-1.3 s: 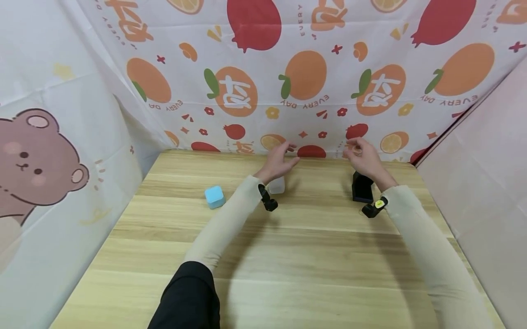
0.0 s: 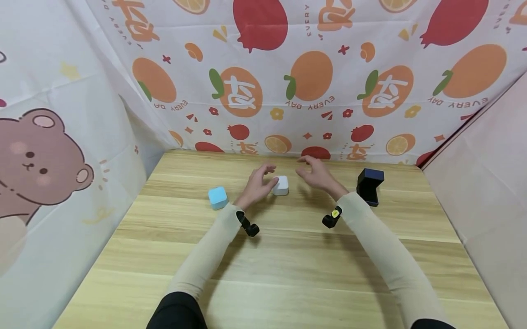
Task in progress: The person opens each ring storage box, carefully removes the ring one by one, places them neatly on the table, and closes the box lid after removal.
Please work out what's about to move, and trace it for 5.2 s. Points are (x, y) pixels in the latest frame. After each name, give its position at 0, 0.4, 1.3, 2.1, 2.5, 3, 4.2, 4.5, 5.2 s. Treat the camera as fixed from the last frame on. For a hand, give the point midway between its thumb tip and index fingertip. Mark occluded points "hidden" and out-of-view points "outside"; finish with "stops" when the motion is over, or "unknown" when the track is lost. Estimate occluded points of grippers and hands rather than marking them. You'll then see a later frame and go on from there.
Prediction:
left hand: (263, 173) (263, 178) (261, 185) stops
right hand: (284, 165) (278, 171) (270, 181) (268, 185) stops

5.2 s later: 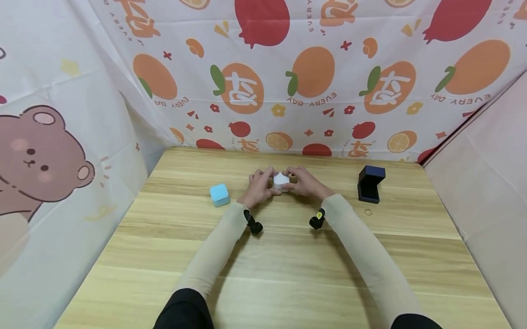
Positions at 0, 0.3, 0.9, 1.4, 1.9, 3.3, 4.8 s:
right hand: (269, 182) (268, 182) (268, 181) (268, 180) (267, 178) (268, 176) (266, 170)

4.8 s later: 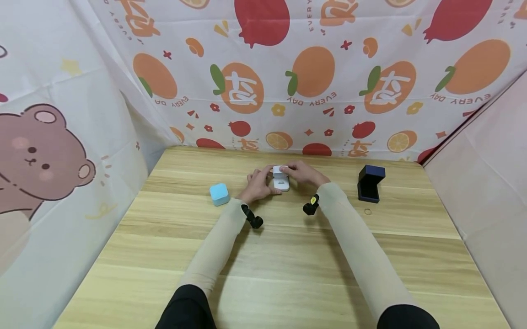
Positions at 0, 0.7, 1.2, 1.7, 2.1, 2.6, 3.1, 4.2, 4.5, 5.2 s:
right hand: (266, 169) (266, 168) (267, 168) (268, 164) (273, 161) (272, 161) (272, 165) (272, 178) (272, 180) (270, 182)

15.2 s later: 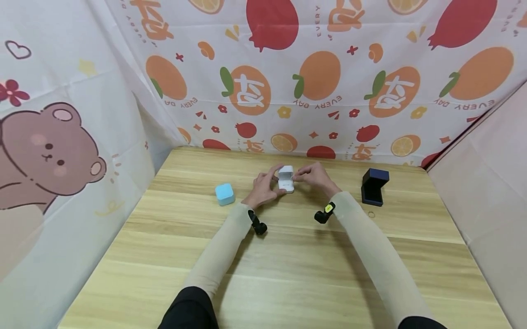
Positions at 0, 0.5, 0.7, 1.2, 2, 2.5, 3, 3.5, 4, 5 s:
small silver ring: (292, 179) (293, 183) (293, 184) (296, 192) (298, 200) (298, 202) stops
right hand: (280, 177) (281, 180) (282, 183) (283, 190) (286, 197) (286, 199) (286, 200) (285, 201) (285, 202) (286, 197)

